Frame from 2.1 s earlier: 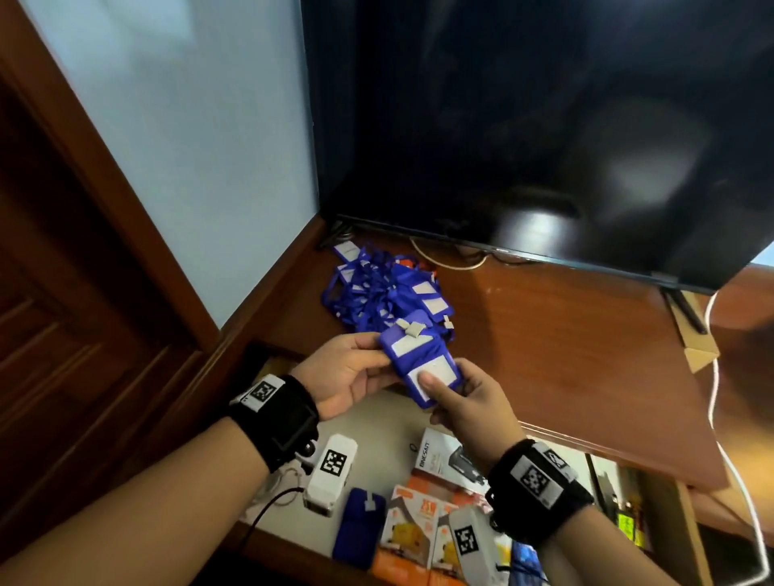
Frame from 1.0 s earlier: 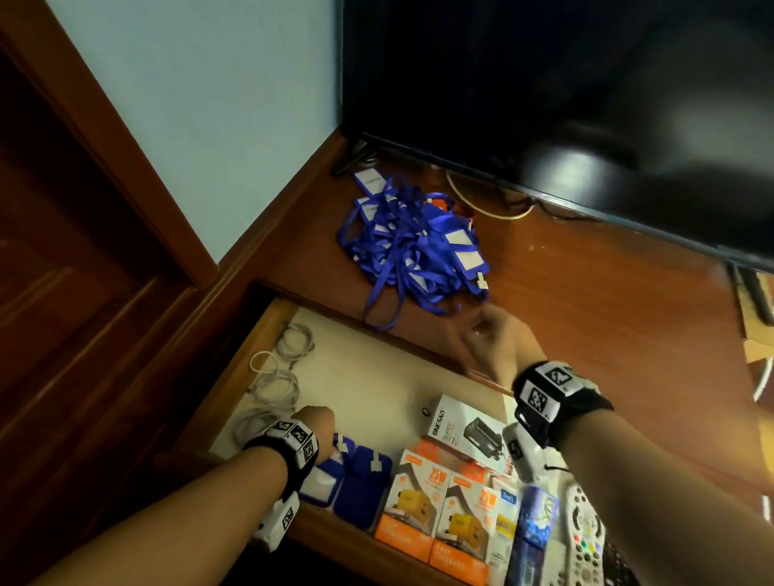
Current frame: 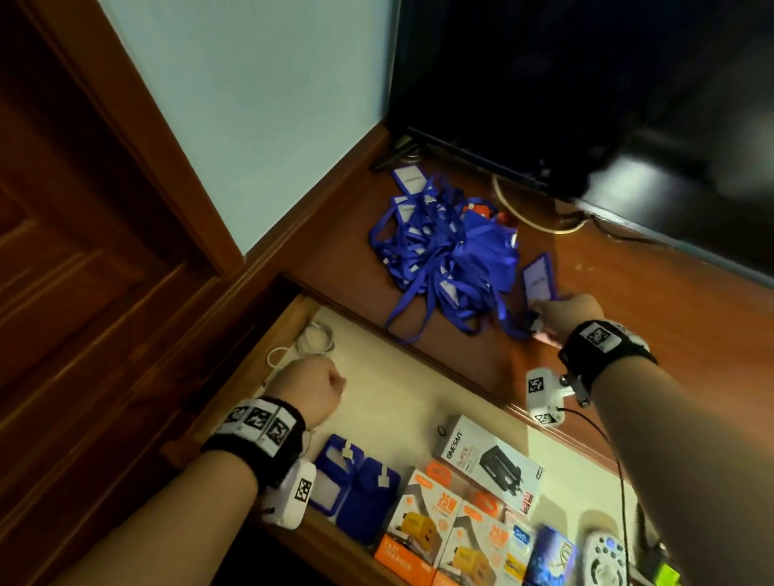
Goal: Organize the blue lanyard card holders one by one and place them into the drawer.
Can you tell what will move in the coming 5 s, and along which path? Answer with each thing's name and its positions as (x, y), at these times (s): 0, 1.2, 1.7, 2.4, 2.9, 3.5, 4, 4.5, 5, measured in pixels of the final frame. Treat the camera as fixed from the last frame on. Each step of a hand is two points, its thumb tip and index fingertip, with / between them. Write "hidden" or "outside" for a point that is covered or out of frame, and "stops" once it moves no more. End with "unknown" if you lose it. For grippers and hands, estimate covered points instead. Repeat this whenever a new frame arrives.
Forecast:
blue lanyard card holder: (539, 283) outside outside hidden (740, 465) outside (565, 444) (526, 369) (366, 433)
left hand: (342, 383)/(338, 392) outside unknown
right hand: (529, 305)/(539, 313) outside outside unknown

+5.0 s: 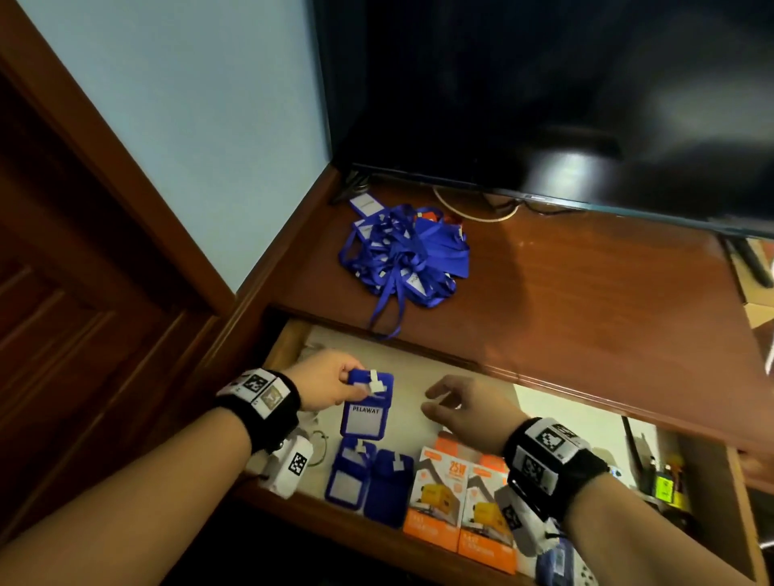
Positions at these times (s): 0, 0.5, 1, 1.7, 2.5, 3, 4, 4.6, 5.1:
blue lanyard card holder: (366, 406) (403, 415) (403, 433) (408, 428) stops
blue lanyard card holder: hidden hidden hidden (427, 276) (508, 172) outside (771, 102) outside outside
tangled pile of blue lanyard card holders: (405, 253) (405, 253) (405, 253) (405, 253) (410, 238) (468, 243) stops
left hand: (368, 392)/(366, 387) (407, 403)/(399, 402) (402, 412)/(396, 393) (366, 319)/(361, 326) (442, 282)/(431, 241) (603, 116)/(587, 81) outside (401, 173)/(403, 141) (620, 39)/(628, 90)
right hand: (422, 400)/(428, 392) (474, 407)/(478, 406) (470, 343)/(471, 339) (414, 288)/(436, 275) (535, 163)/(533, 159) outside outside outside outside

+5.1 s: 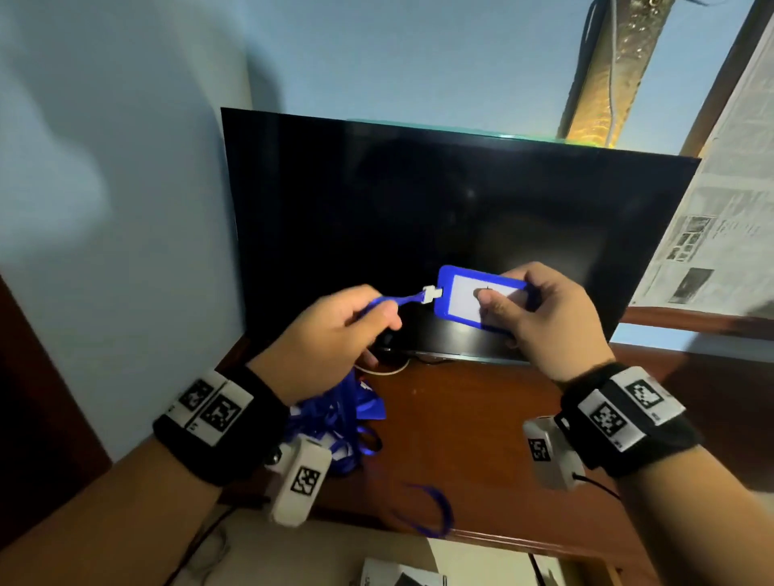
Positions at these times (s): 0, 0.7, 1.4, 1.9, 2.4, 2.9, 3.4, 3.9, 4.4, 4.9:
blue lanyard card holder: (481, 300) (463, 336) (445, 285) (422, 386) (440, 355) (347, 509) (323, 477) (284, 535) (263, 583) outside
left hand: (390, 306)/(398, 329) (376, 372)/(354, 389) (440, 342)/(456, 341) (418, 319)/(406, 339) (396, 402)/(390, 432) (358, 469)/(333, 474) (316, 474)/(328, 457) (291, 538)/(292, 533) (274, 583)/outside outside
right hand: (484, 292)/(497, 292) (471, 326)/(477, 329) (461, 272)/(466, 279) (430, 383)/(428, 381) (448, 349)/(447, 345) (362, 515)/(357, 511) (356, 474)/(348, 478) (318, 540)/(327, 526) (357, 550)/(365, 523) (351, 452)/(351, 444)

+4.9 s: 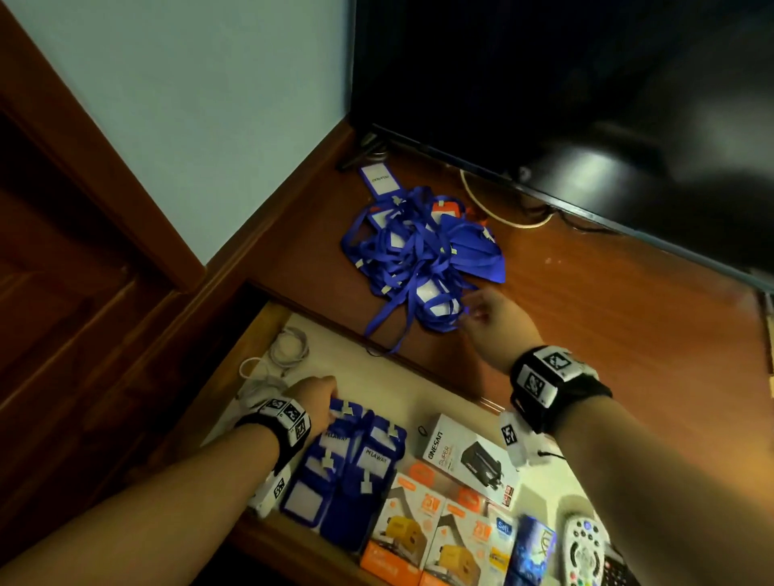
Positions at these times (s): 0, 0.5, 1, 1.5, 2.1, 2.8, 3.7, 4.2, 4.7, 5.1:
blue lanyard card holder: (484, 263) (494, 275) (520, 349) (549, 389) outside (653, 436) (666, 398) outside (533, 386) (514, 330)
left hand: (333, 413)/(332, 395) (339, 420)/(347, 397) (322, 416)/(350, 402) (357, 400)/(354, 392) (675, 288)/(671, 298) outside outside (648, 347)/(602, 368) (554, 338)/(540, 335) (477, 341)/(511, 322)
right hand: (462, 319)/(463, 307) (482, 319)/(498, 289) (507, 397)/(530, 381) (565, 419)/(561, 402) outside (677, 405)/(681, 405) (666, 370)/(674, 369) outside (611, 390)/(609, 382) (556, 365)/(554, 377)

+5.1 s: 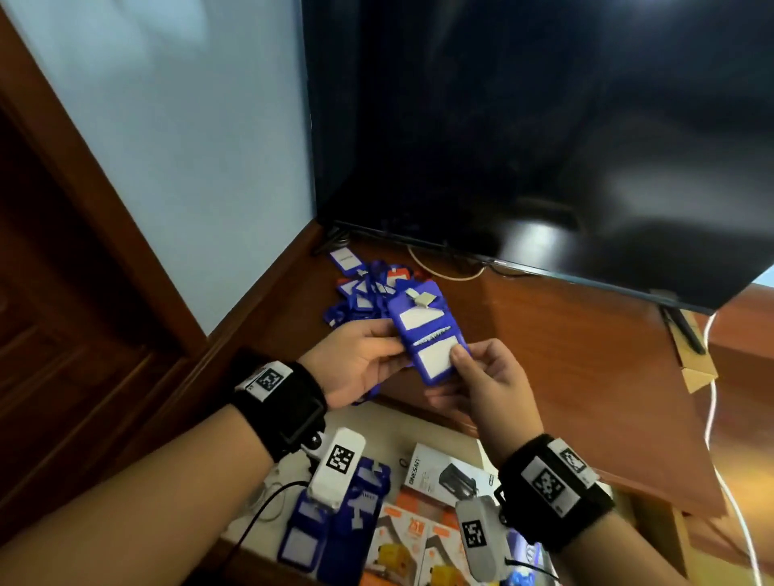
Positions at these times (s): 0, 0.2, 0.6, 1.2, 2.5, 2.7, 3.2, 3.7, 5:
blue lanyard card holder: (427, 332) (402, 360) (339, 444) (345, 430) (347, 434) (351, 433) hidden hidden hidden
blue lanyard card holder: hidden hidden hidden hidden hidden hidden hidden (490, 239) (508, 255)
tangled pile of blue lanyard card holders: (373, 297) (373, 297) (373, 297) (373, 297) (386, 315) (393, 321) (402, 326) (410, 312) (416, 306)
left hand: (404, 344)/(424, 328) (389, 363)/(401, 355) (335, 440)/(338, 445) (341, 424)/(341, 417) (335, 437)/(342, 414) (341, 441)/(359, 420) (369, 409)/(360, 415) (421, 367)/(423, 327) (520, 198)/(498, 230)
right hand: (455, 350)/(457, 359) (423, 380)/(430, 397) (425, 469)/(429, 479) (442, 465)/(438, 470) (427, 390)/(426, 365) (440, 399)/(441, 376) (457, 371)/(462, 367) (491, 240)/(496, 239) (559, 248)/(553, 286)

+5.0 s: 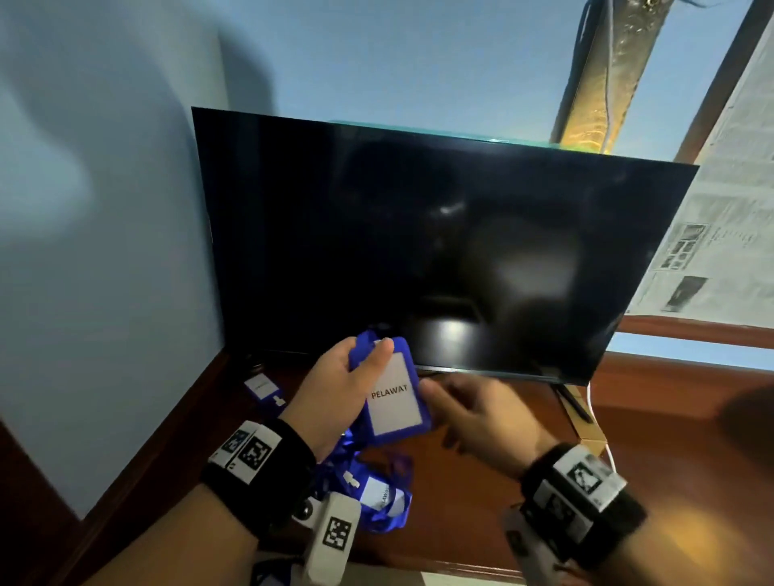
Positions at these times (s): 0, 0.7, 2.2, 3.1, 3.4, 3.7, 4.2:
blue lanyard card holder: (389, 389) (451, 377) (476, 382) (423, 466) (381, 519) (384, 479) outside
left hand: (388, 343)/(380, 365) (341, 412)/(343, 368) (396, 462)/(367, 495) (403, 459)/(385, 479) (367, 474)/(369, 475) (350, 487)/(364, 467) (297, 579)/outside
right hand: (423, 383)/(432, 409) (460, 367)/(464, 358) (483, 372)/(501, 386) (421, 454)/(430, 457) (396, 507)/(402, 502) (399, 474)/(402, 483) outside

